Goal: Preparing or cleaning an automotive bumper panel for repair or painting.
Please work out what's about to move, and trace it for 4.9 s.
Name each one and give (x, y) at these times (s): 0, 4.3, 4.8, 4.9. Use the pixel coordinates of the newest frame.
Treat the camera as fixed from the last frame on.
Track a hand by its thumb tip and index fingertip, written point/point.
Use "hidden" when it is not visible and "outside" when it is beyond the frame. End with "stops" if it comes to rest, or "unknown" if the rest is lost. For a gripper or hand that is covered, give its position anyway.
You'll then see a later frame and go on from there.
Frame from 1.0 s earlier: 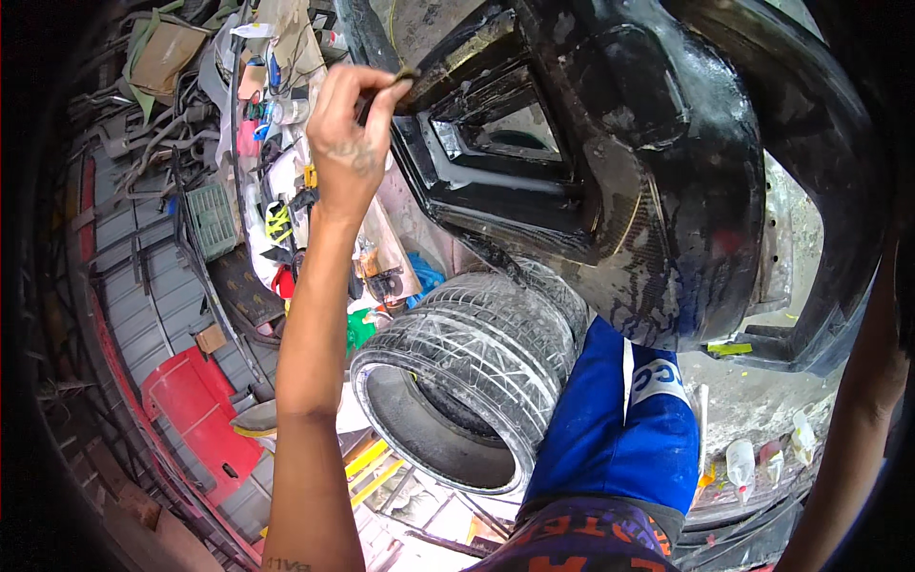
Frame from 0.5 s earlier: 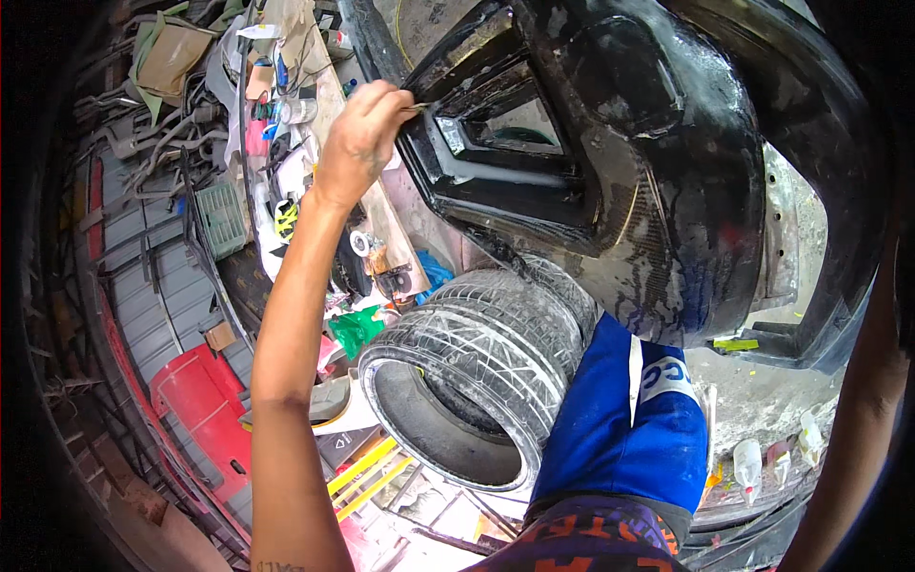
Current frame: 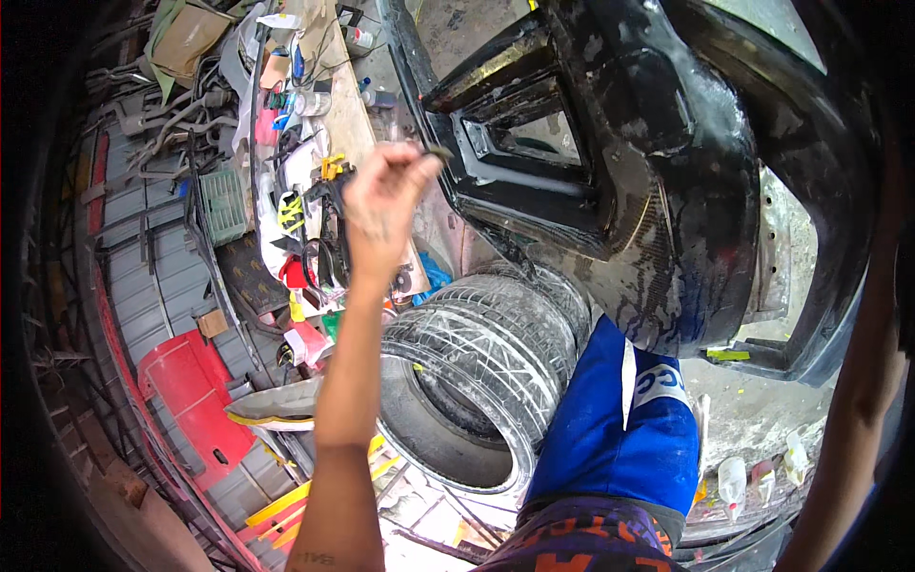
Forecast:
small folded dark sandpaper piece: (437, 153) (488, 111) (519, 96) (500, 113)
left hand: (437, 167)/(423, 159) (492, 108)/(487, 102) (517, 103)/(508, 98) (506, 109)/(497, 105)

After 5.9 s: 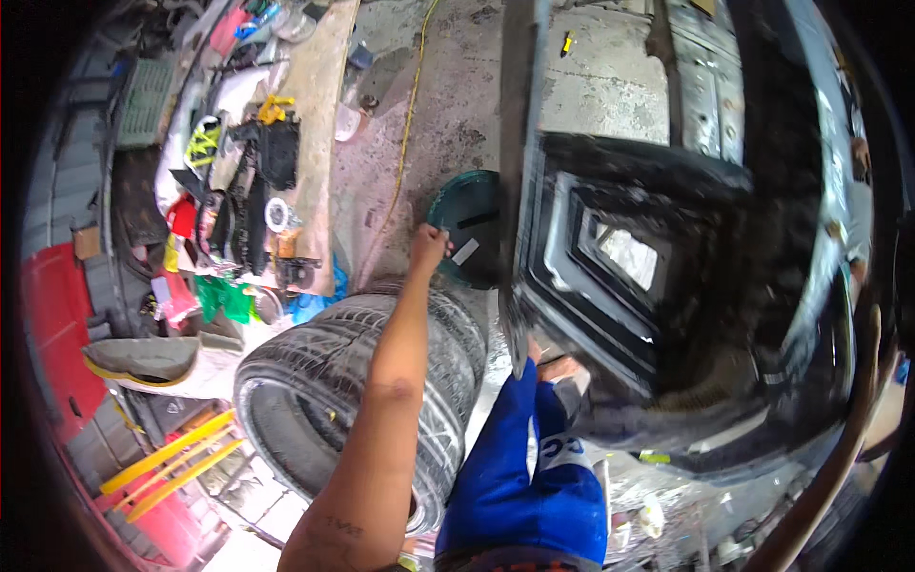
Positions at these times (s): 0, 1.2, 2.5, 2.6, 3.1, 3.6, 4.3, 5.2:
small folded dark sandpaper piece: (445, 235) (674, 233) (675, 231) (620, 232) (645, 319) (628, 316) (619, 314) hidden
left hand: (448, 229)/(442, 233) (670, 246)/(665, 228) (664, 244)/(658, 238) (618, 246)/(612, 243) (628, 315)/(641, 309) (613, 306)/(616, 304) (591, 310)/(605, 304) (571, 271)/(583, 269)
right hand: (872, 337)/(884, 309) (872, 300)/(888, 277) (866, 299)/(884, 275) (865, 300)/(886, 277) (861, 303)/(879, 277) (861, 298)/(881, 272) (854, 291)/(875, 265) (859, 292)/(879, 263)

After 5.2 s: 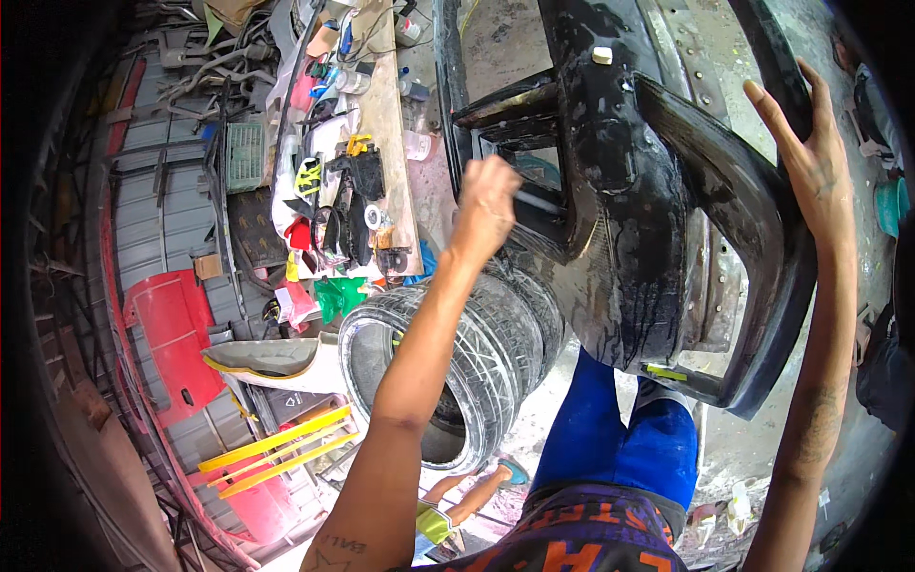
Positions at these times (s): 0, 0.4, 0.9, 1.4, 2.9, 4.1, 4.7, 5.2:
small folded dark sandpaper piece: hidden hidden (527, 185) (550, 189) (556, 191) (551, 211) (534, 185) (470, 171)
left hand: (508, 187)/(516, 185) (529, 191)/(527, 191) (523, 188)/(527, 178) (541, 192)/(545, 182) (538, 186)/(541, 184) (540, 206)/(549, 196) (526, 187)/(533, 181) (536, 187)/(541, 185)
right hand: (754, 96)/(794, 65) (752, 93)/(788, 67) (750, 100)/(793, 71) (787, 134)/(821, 95) (805, 173)/(842, 147) (797, 163)/(841, 148) (762, 106)/(815, 95) (824, 159)/(811, 86)

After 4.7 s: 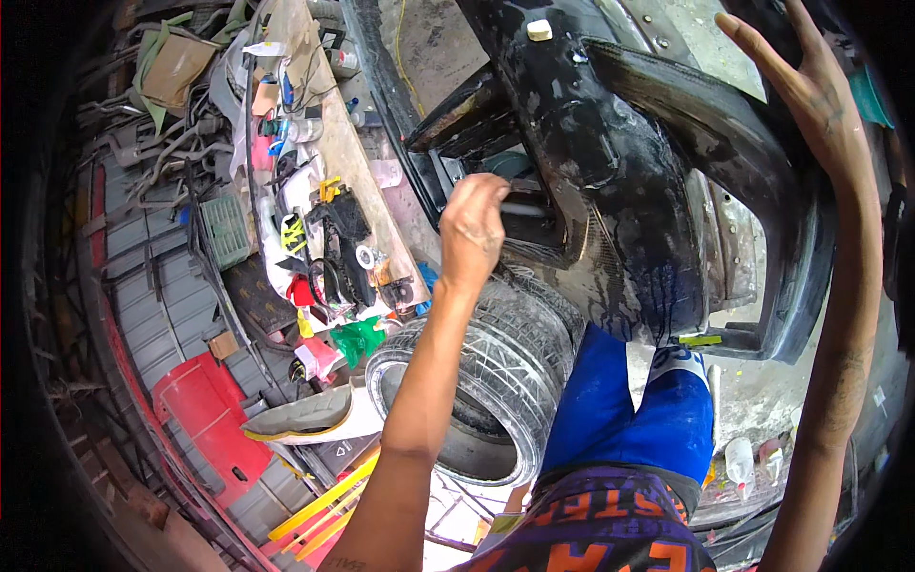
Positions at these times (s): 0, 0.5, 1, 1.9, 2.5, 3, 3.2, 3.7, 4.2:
small folded dark sandpaper piece: (509, 190) (438, 197) (370, 207) (462, 169) (504, 180) hidden hidden hidden hidden
left hand: (501, 195)/(507, 187) (512, 192)/(516, 188) (366, 194)/(368, 191) (471, 180)/(459, 184) (497, 195)/(502, 179) (506, 204)/(517, 193) (512, 204)/(530, 188) (505, 202)/(520, 190) (485, 190)/(502, 182)
right hand: (729, 36)/(779, 7) (822, 86)/outside (729, 44)/outside (734, 42)/outside (724, 28)/outside (747, 28)/outside (742, 30)/outside (733, 30)/outside (733, 28)/outside

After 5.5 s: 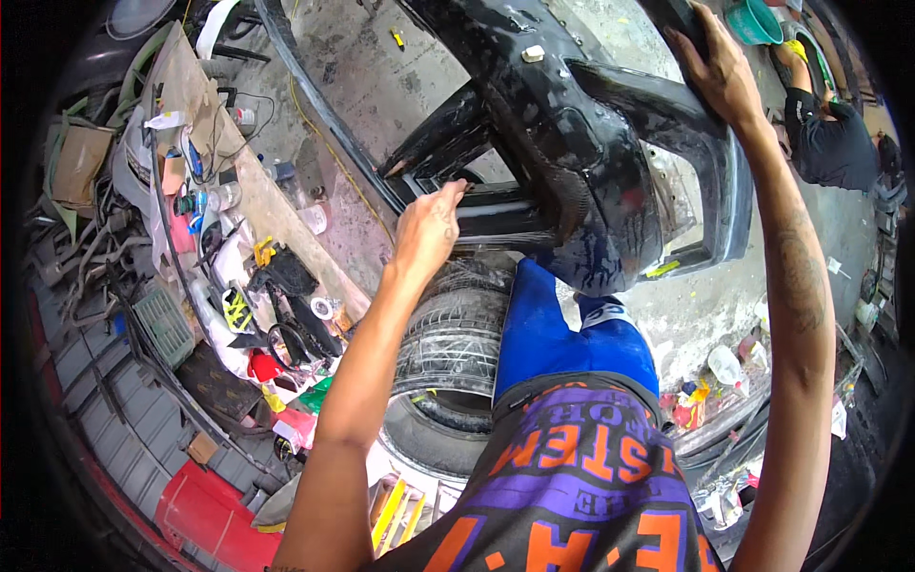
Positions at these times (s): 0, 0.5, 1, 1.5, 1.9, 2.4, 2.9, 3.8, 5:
small folded dark sandpaper piece: (466, 187) (471, 174) (472, 174) (461, 174) (468, 184) (481, 181) (494, 179) (500, 182) (420, 203)
left hand: (451, 191)/(462, 177) (461, 182)/(468, 170) (459, 182)/(465, 171) (452, 182)/(456, 175) (460, 188)/(465, 178) (485, 187)/(485, 183) (472, 185)/(476, 179) (479, 188)/(482, 183) (413, 212)/(417, 202)
right hand: (674, 33)/(695, 2) (665, 25)/outside (571, 108)/(575, 55) (569, 110)/(568, 58) (571, 110)/(573, 60) (566, 113)/(567, 63) (566, 111)/(566, 60) (570, 110)/(568, 58) (554, 101)/(560, 52)

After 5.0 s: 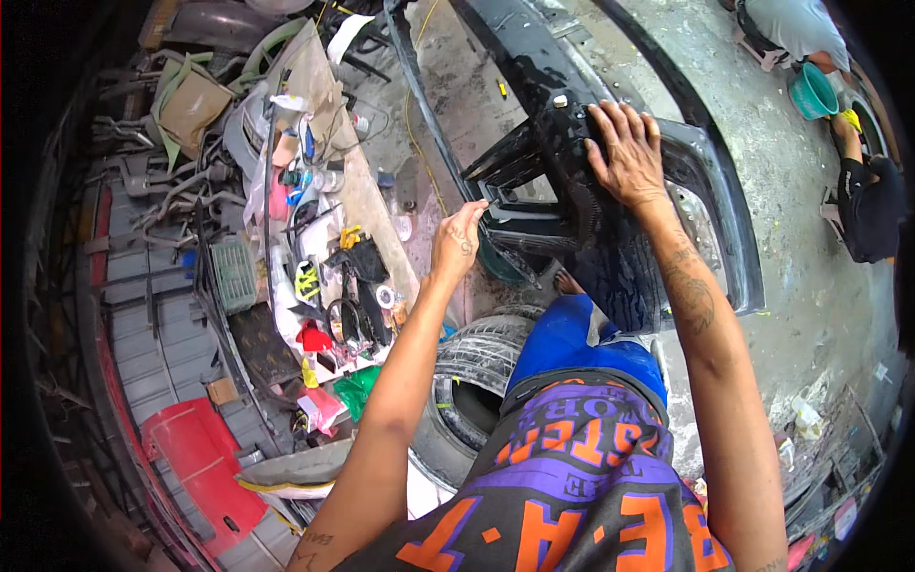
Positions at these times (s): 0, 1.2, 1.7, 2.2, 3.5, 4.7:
small folded dark sandpaper piece: (486, 204) (526, 203) (522, 203) (519, 195) (412, 189) (405, 198)
left hand: (479, 209)/(484, 204) (511, 205)/(519, 205) (509, 203)/(517, 206) (505, 191)/(513, 190) (398, 187)/(413, 185) (390, 193)/(406, 195)
right hand: (591, 142)/(596, 105) (598, 139)/(607, 111) (595, 138)/(605, 112) (594, 135)/(604, 109) (595, 131)/(603, 105) (555, 218)/(566, 208)

